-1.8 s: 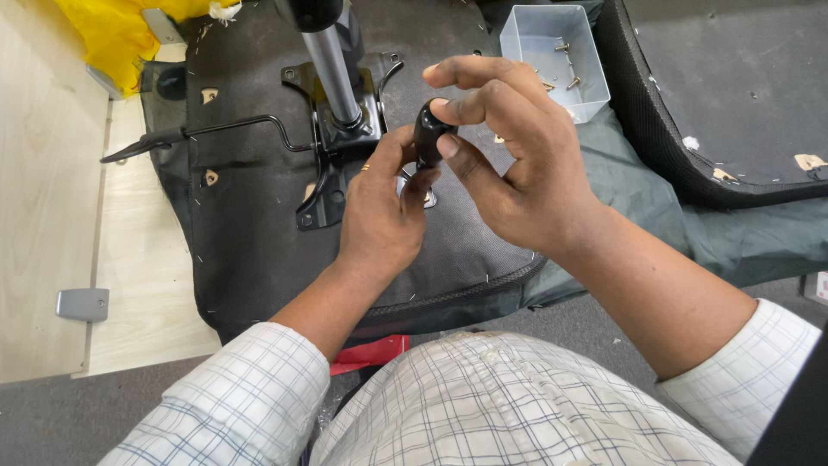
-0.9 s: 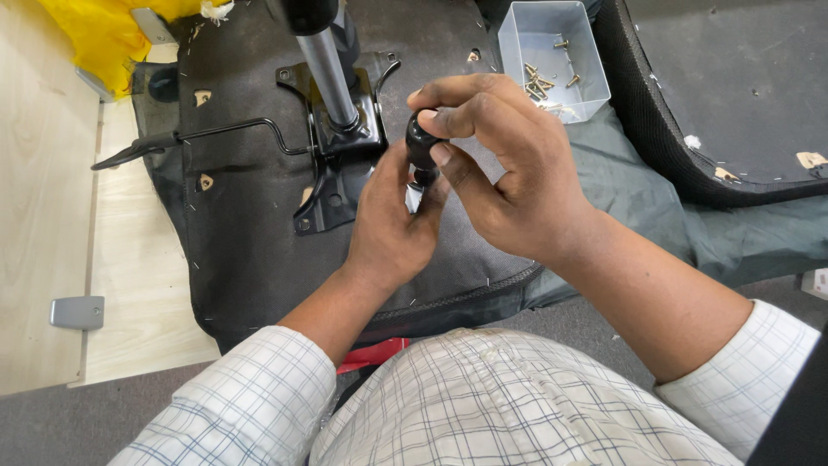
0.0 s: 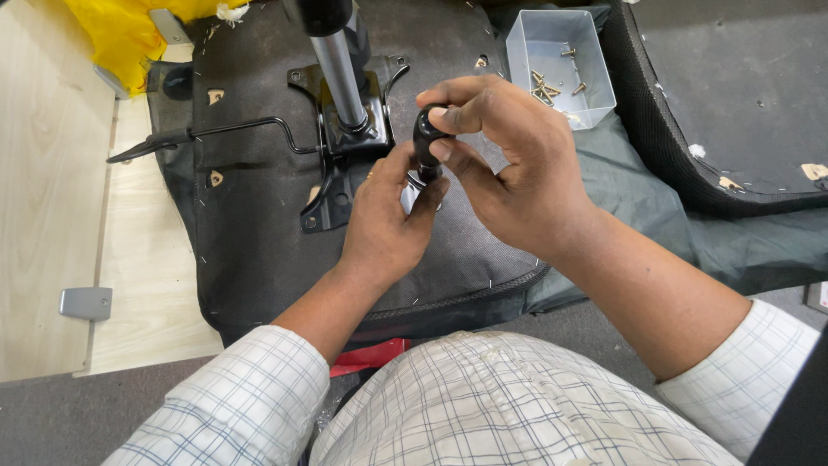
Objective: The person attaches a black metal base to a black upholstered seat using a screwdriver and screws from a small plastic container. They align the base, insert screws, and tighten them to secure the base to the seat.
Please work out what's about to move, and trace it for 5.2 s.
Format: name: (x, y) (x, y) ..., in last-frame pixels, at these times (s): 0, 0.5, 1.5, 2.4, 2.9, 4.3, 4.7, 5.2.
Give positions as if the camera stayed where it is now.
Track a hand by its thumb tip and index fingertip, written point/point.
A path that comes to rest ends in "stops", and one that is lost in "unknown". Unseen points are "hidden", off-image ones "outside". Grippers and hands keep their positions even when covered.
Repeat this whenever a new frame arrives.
black-handled screwdriver: (428, 146) (432, 149) (433, 151) (427, 152) (422, 152) (413, 156) (414, 163) (424, 149)
left hand: (446, 184)/(438, 146) (442, 178)/(435, 156) (444, 179)/(440, 156) (438, 183)/(429, 172) (443, 180)/(431, 167) (439, 179)/(432, 164) (435, 186)/(434, 173) (436, 186)/(430, 153)
right hand: (436, 145)/(455, 133) (415, 167)/(444, 135) (441, 150)/(451, 127) (413, 171)/(440, 134) (418, 159)/(442, 136) (416, 152)/(424, 126) (414, 166)/(408, 132) (412, 157)/(424, 121)

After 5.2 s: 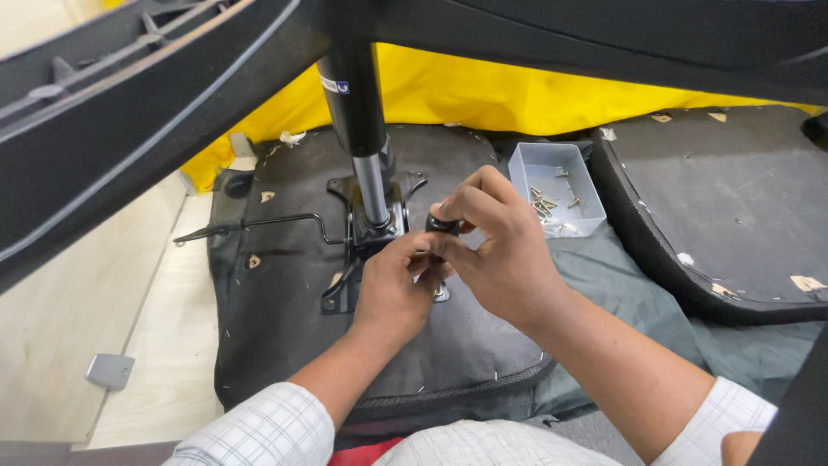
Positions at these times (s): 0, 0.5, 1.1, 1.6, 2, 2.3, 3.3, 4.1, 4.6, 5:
black-handled screwdriver: (441, 237) (438, 248) (441, 250) (432, 252) (435, 247) (436, 251) (441, 251) (453, 244) stops
left hand: (449, 268)/(445, 241) (448, 271)/(434, 234) (433, 316)/(422, 290) (433, 315)/(424, 293) (432, 318)/(429, 299) (434, 318)/(430, 297) (435, 313)/(434, 295) (435, 318)/(435, 290) (440, 310)/(438, 285) (451, 293)/(447, 283)
right hand: (432, 243)/(443, 217) (440, 239)/(450, 223) (420, 255)/(445, 232) (433, 241)/(440, 227) (438, 233)/(442, 218) (437, 235)/(442, 219) (440, 247)/(451, 219) (448, 234)/(456, 196) (456, 232)/(444, 205) (453, 234)/(450, 205)

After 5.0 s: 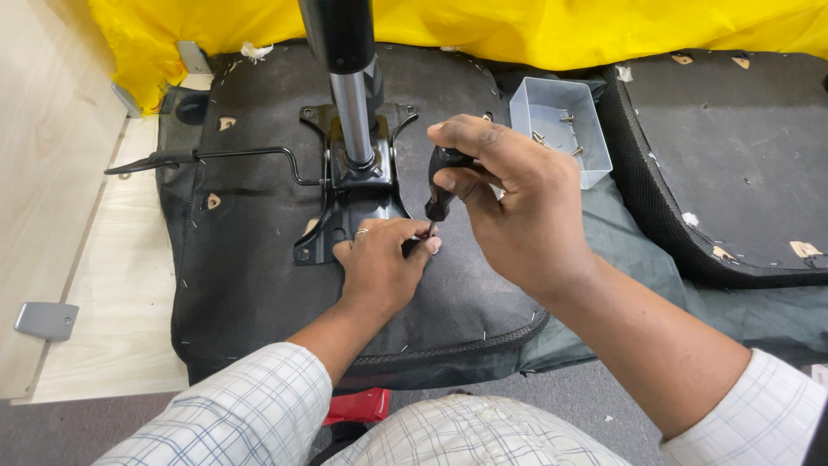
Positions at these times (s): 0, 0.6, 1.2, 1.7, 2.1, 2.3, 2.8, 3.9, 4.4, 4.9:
black-handled screwdriver: (441, 192) (439, 192) (439, 190) (434, 196) (440, 192) (440, 190) (440, 194) (427, 202) (437, 189) (439, 192)
right hand: (444, 171)/(440, 133) (447, 178)/(440, 134) (439, 179)/(433, 137) (413, 193)/(411, 138) (451, 175)/(428, 143) (447, 170)/(439, 135) (443, 185)/(432, 132) (429, 209)/(398, 159) (416, 179)/(431, 131) (412, 201)/(438, 145)

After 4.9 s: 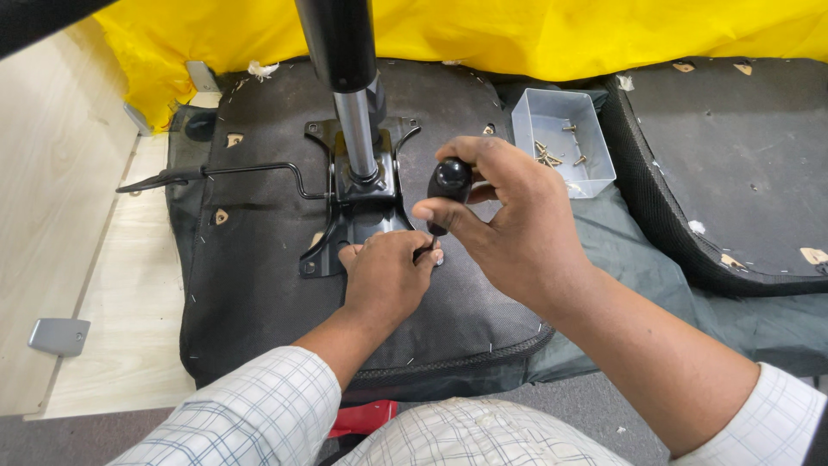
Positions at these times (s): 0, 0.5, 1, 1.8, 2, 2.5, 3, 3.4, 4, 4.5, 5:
left hand: (440, 253)/(437, 255) (438, 251)/(435, 256) (444, 259)/(433, 253) (445, 238)/(438, 247) (448, 240)/(434, 252) (449, 235)/(435, 252) (450, 236)/(435, 254) (448, 236)/(437, 251) stops
right hand: (417, 213)/(442, 158) (443, 200)/(424, 152) (431, 197)/(432, 148) (440, 167)/(419, 174) (458, 177)/(412, 202) (450, 155)/(449, 197) (456, 145)/(446, 187) (445, 147)/(435, 186) (447, 147)/(457, 185) (448, 144)/(448, 177) (446, 143)/(444, 179)

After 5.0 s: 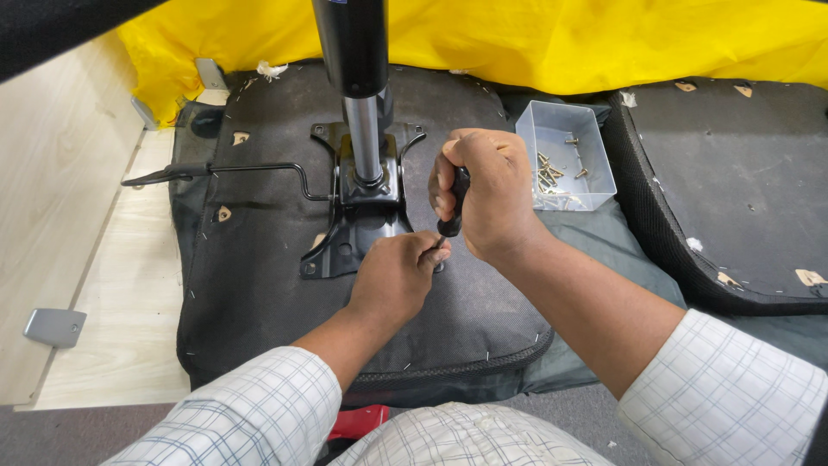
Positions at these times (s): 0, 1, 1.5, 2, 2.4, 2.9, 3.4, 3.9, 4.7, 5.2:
black-handled screwdriver: (454, 212) (458, 226) (497, 211) (518, 232) (542, 201) (530, 172) (533, 173) (528, 183) (526, 184) (516, 203)
brass-colored screw: hidden hidden hidden hidden hidden hidden hidden hidden (540, 194) (547, 167)
left hand: (451, 246)/(440, 258) (449, 257)/(441, 257) (450, 248)/(444, 250) (498, 262)/(466, 278) (544, 231)/(515, 256) (540, 198)/(522, 226) (540, 200)/(530, 223) (538, 210)/(520, 231) (535, 217)/(520, 235) (522, 232)/(510, 257)
right hand: (457, 148)/(453, 183) (508, 176)/(454, 174) (603, 136)/(536, 166) (598, 174)/(545, 194) (615, 147)/(565, 174) (577, 186)/(565, 178) (575, 201)/(564, 192) (571, 199)/(555, 193) (550, 207)/(552, 206) (547, 176)/(542, 164)

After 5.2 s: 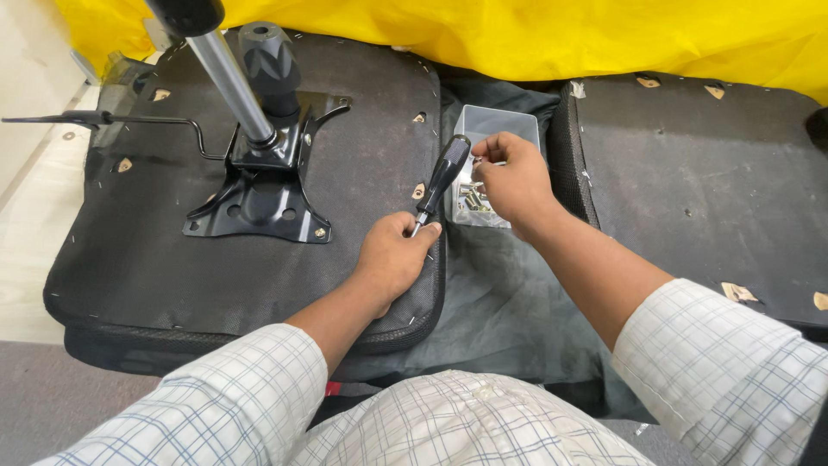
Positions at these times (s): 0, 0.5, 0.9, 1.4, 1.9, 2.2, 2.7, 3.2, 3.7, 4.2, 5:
black-handled screwdriver: (432, 194) (397, 206) (349, 207) (347, 229) (346, 230) (343, 233) (348, 232) (347, 229) (346, 231) (347, 229) (365, 242)
brass-colored screw: (479, 160) (435, 195) (385, 219) (369, 223) (363, 223) hidden hidden hidden hidden hidden hidden
left hand: (437, 225)/(423, 250) (397, 240)/(384, 265) (343, 244)/(330, 264) (266, 226)/(267, 232) (210, 242)/(201, 207) (211, 250)/(208, 213) (212, 242)/(216, 218) (216, 250)/(216, 217) (214, 224)/(222, 211) (214, 218)/(213, 220) (214, 219)/(213, 221)
right hand: (477, 170)/(475, 158) (442, 186)/(441, 178) (368, 169)/(381, 186) (362, 182)/(362, 203) (351, 185)/(357, 200) (348, 185)/(356, 200) (342, 190)/(358, 200) (340, 189)/(358, 198) (340, 190)/(357, 200) (340, 190)/(356, 200) (360, 200)/(370, 201)

